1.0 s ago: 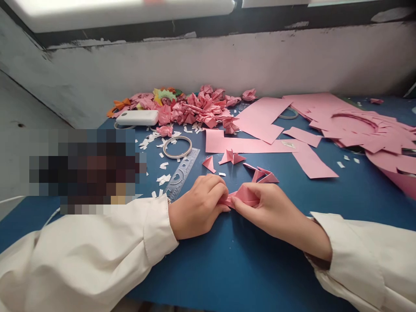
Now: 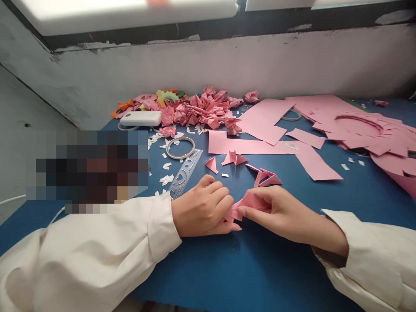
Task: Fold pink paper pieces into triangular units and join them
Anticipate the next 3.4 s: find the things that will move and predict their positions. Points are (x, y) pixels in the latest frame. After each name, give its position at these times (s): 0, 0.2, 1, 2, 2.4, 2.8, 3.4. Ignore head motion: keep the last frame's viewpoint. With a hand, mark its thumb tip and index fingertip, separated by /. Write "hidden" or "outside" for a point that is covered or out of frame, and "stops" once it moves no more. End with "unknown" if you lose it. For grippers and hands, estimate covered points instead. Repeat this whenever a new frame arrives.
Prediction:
partly folded pink paper piece: (244, 207) (245, 207) (244, 206) (248, 204) (242, 197) (235, 212) (236, 215)
left hand: (244, 226)/(223, 213) (246, 227)/(222, 214) (248, 226)/(219, 210) (255, 231)/(226, 210) (230, 200)/(224, 212) (252, 214)/(233, 238) (255, 212)/(232, 228)
right hand: (231, 208)/(239, 211) (231, 208)/(240, 212) (239, 201)/(268, 215) (232, 200)/(260, 222) (247, 188)/(245, 212) (243, 207)/(250, 231) (240, 203)/(258, 233)

